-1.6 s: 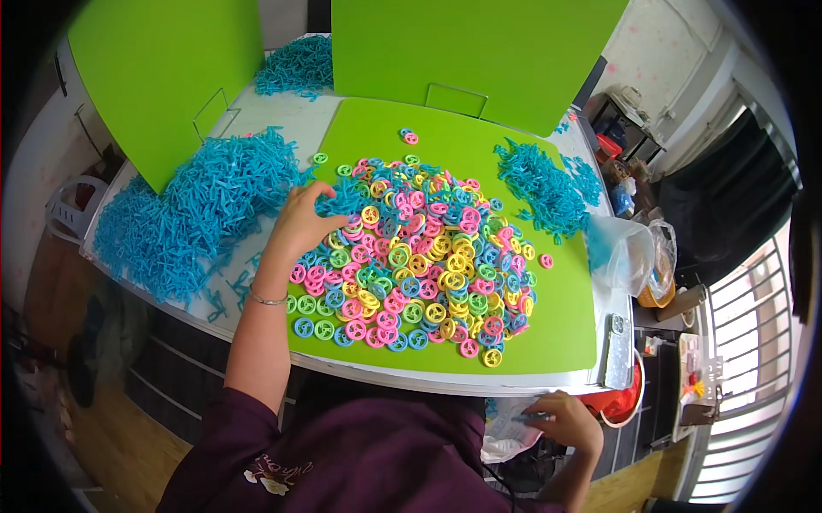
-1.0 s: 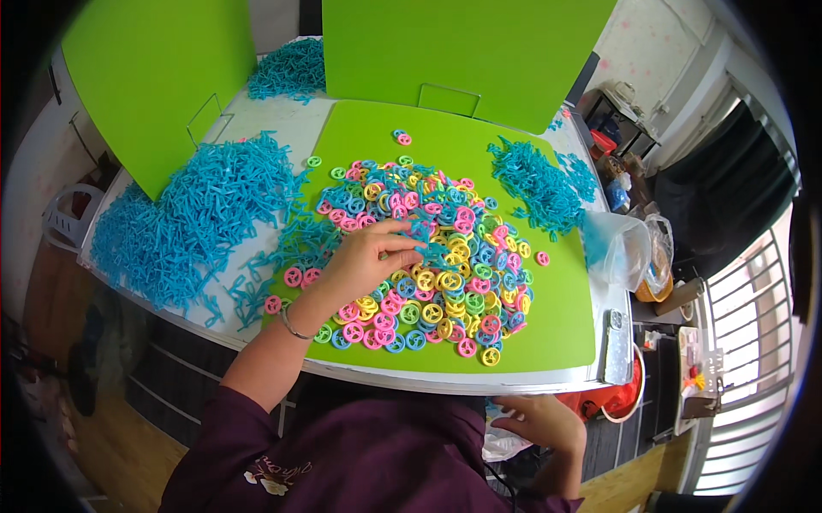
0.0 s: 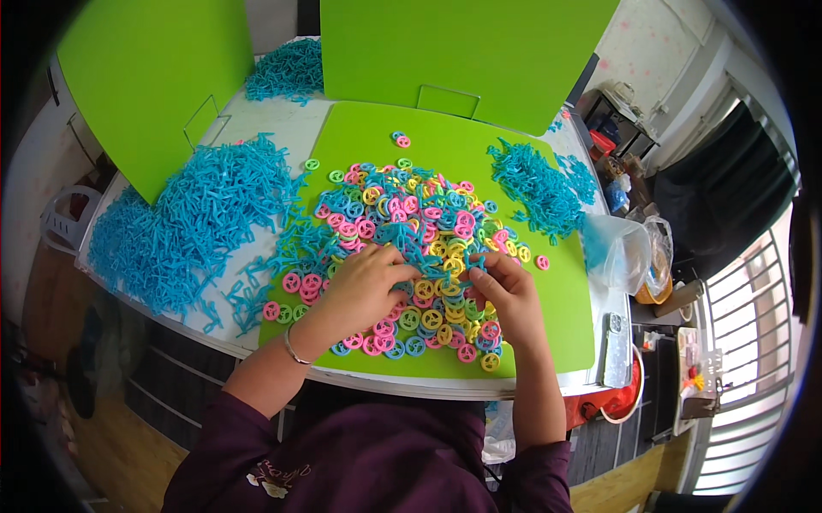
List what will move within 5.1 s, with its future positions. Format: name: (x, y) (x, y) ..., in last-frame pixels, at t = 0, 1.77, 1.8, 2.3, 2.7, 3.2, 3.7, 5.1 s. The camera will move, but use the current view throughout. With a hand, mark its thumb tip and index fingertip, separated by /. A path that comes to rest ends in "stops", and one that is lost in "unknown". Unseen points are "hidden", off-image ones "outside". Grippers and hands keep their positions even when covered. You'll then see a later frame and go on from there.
teal plastic toy frame: (471, 268) (434, 288) (435, 290) (486, 283) (483, 281) (481, 277) (452, 295) (453, 300)
blue plastic wheel: hidden (428, 270) (427, 268) (488, 276) hidden hidden hidden (447, 325)
left hand: (404, 303)/(410, 284) (416, 264)/(422, 259) (412, 259)/(418, 255) (430, 315)/(431, 308) (422, 327)/(432, 309) (413, 306)/(425, 290) (430, 284)/(432, 280) (436, 290)/(431, 280)
right hand: (475, 270)/(470, 262) (441, 301)/(439, 280) (441, 304)/(437, 280) (483, 286)/(472, 279) (494, 275)/(482, 271) (486, 274)/(477, 267) (458, 298)/(455, 289) (455, 282)/(453, 284)

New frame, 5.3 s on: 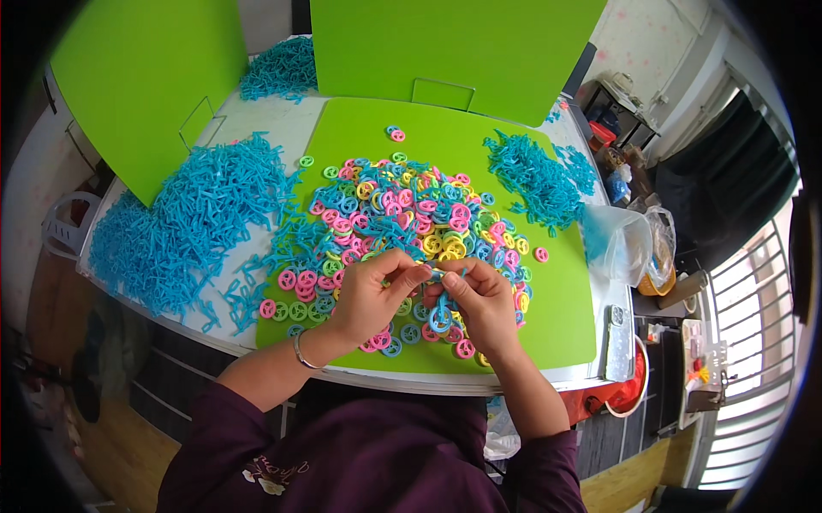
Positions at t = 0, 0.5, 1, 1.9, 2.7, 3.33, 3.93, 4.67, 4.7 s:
blue plastic wheel: (441, 319) (404, 303) (440, 311) (429, 318) (425, 305) hidden hidden hidden hidden
teal plastic toy frame: hidden hidden hidden hidden hidden (410, 262) (414, 235) (452, 262) (453, 262)
left hand: (426, 272)/(418, 280) (417, 262)/(410, 280) (427, 277)/(431, 267) (423, 271)/(423, 276) (420, 266)/(430, 241) (403, 274)/(404, 249) (408, 246)/(411, 234) (410, 268)/(407, 257) (411, 267)/(408, 257)
right hand: (446, 277)/(439, 267) (442, 298)/(440, 278) (453, 280)/(451, 262) (444, 283)/(440, 267) (448, 290)/(455, 260) (529, 429)/(522, 406) (426, 260)/(429, 227) (456, 269)/(457, 248) (453, 271)/(455, 252)

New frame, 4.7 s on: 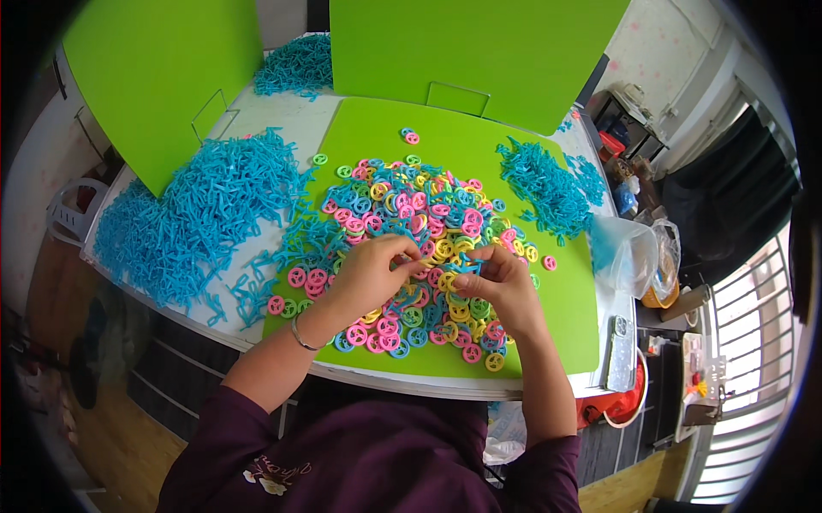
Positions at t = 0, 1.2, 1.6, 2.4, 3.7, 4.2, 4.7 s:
teal plastic toy frame: (464, 267) (449, 270) (449, 271) (489, 262) (458, 279) (458, 290) (450, 286)
yellow plastic wheel: (425, 263) (436, 264) (439, 265) hidden (454, 301) (457, 309) (447, 304)
yellow plastic wheel: hidden hidden hidden (410, 292) (439, 270) (443, 275) (438, 268)
left hand: (422, 269)/(419, 260) (424, 260)/(430, 254) (425, 263)/(433, 255) (396, 298)/(409, 282) (427, 263)/(433, 267) (437, 274)/(437, 272) (431, 260)/(425, 266)
right hand: (463, 276)/(466, 257) (443, 280)/(446, 259) (448, 279)/(450, 255) (488, 263)/(476, 261) (449, 266)/(458, 267) (460, 261)/(465, 268) (459, 259)/(455, 266)

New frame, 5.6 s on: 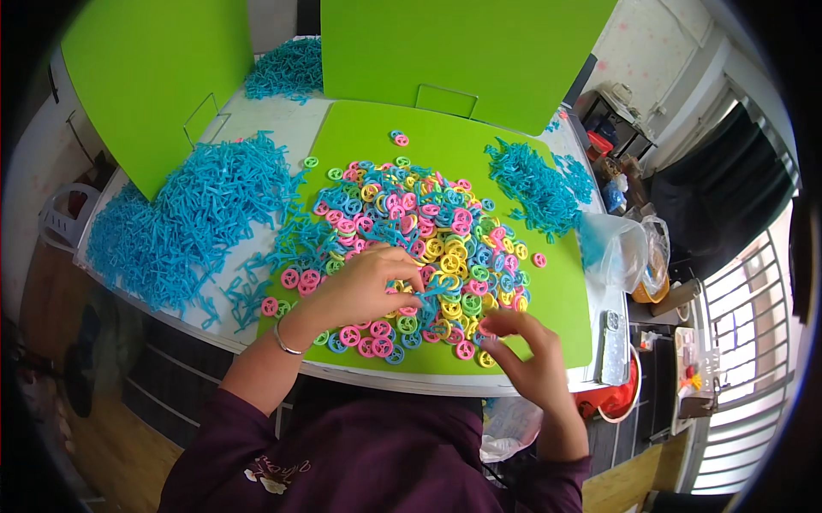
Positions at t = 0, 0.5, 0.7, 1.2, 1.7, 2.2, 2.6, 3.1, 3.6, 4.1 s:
teal plastic toy frame: (429, 294) (470, 267) (500, 268) (472, 260) (476, 268) (456, 271) (453, 273) (484, 261) (496, 268) (458, 286)
yellow plastic wheel: hidden hidden hidden (435, 254) (441, 260) (444, 265) (440, 264) (465, 283) (490, 302) (460, 308)
left hand: (414, 304)/(414, 291) (443, 293)/(453, 271) (435, 279)/(436, 258) (427, 255)/(429, 253) (430, 259)/(434, 253) (429, 266)/(434, 261) (428, 265)/(434, 260) (412, 247)/(417, 241) (441, 291)/(451, 276) (434, 276)/(448, 257)
right hand: (487, 343)/(492, 317) (478, 257)/(466, 242) (504, 249)/(496, 228) (475, 268)/(475, 247) (463, 271)/(460, 260) (448, 276)/(444, 268) (445, 281)/(451, 259) (465, 284)/(464, 260) (505, 261)/(495, 250) (467, 263)/(459, 269)

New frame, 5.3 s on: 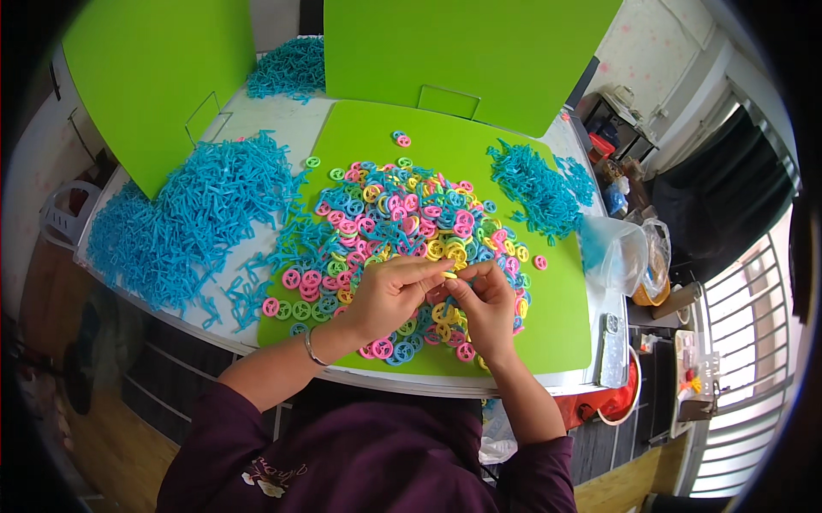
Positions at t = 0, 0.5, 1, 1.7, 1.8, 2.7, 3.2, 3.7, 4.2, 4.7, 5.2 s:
teal plastic toy frame: (456, 290) (474, 299) hidden hidden hidden hidden hidden hidden hidden hidden hidden
yellow plastic wheel: (450, 274) (457, 294) hidden hidden hidden hidden hidden hidden hidden hidden hidden
teal plastic toy frame: hidden hidden (427, 319) (451, 259) (485, 252) (469, 264) (454, 274) (452, 279) (473, 274) (496, 269) (467, 281)
blue plastic wheel: hidden hidden hidden hidden (435, 269) (443, 263) (441, 269) (443, 273) (465, 287) (487, 302) (464, 308)
left hand: (435, 277)/(447, 265) (426, 261)/(431, 251) (421, 328)/(424, 308) (431, 272)/(433, 256) (440, 284)/(448, 263) (434, 263)/(440, 258) (433, 267)/(436, 266) (432, 269)/(437, 261) (425, 262)/(434, 255) (425, 279)/(434, 268) (425, 268)/(419, 258)
right hand: (451, 282)/(461, 277) (464, 314)/(473, 292) (521, 437)/(517, 407) (458, 268)/(446, 250) (492, 260)/(482, 236) (463, 273)/(465, 259) (443, 285)/(444, 266) (442, 287)/(448, 265) (444, 302)/(442, 283) (493, 260)/(488, 247) (469, 265)/(458, 261)

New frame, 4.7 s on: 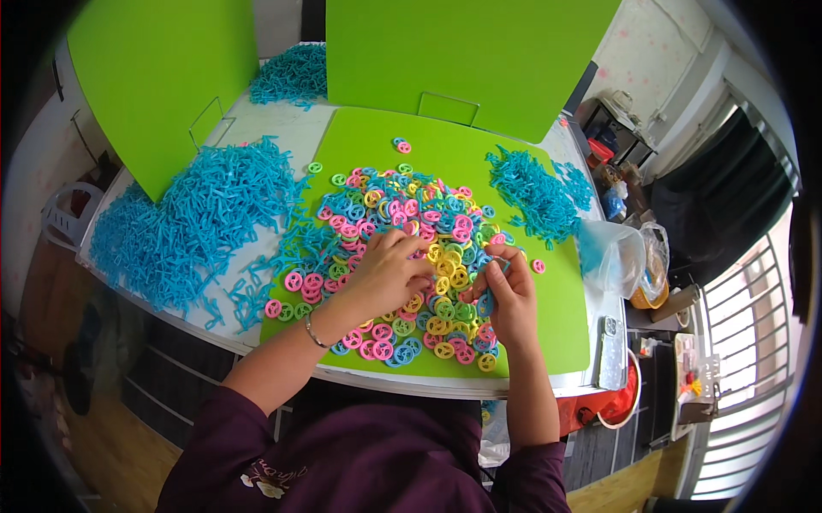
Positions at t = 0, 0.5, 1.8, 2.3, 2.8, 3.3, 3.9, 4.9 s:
teal plastic toy frame: (495, 272) (466, 284) (452, 296) (458, 286) (467, 288) (455, 288) hidden hidden
blue plastic wheel: (485, 304) (463, 311) (446, 317) (446, 311) (460, 310) (452, 309) hidden hidden
blue plastic wheel: hidden (429, 268) (443, 276) (444, 281) (451, 280) (439, 282) hidden hidden
left hand: (425, 282)/(434, 272) (425, 272)/(419, 262) (429, 282)/(431, 275) (425, 286)/(433, 279) (409, 261)/(414, 232) (429, 289)/(434, 266) (343, 258)/(337, 227) (425, 297)/(423, 283)
right hand: (492, 263)/(487, 251) (468, 268)/(457, 265) (450, 284)/(457, 280) (453, 286)/(463, 280) (468, 282)/(461, 271) (458, 287)/(451, 276) (520, 430)/(519, 411) (465, 271)/(464, 250)

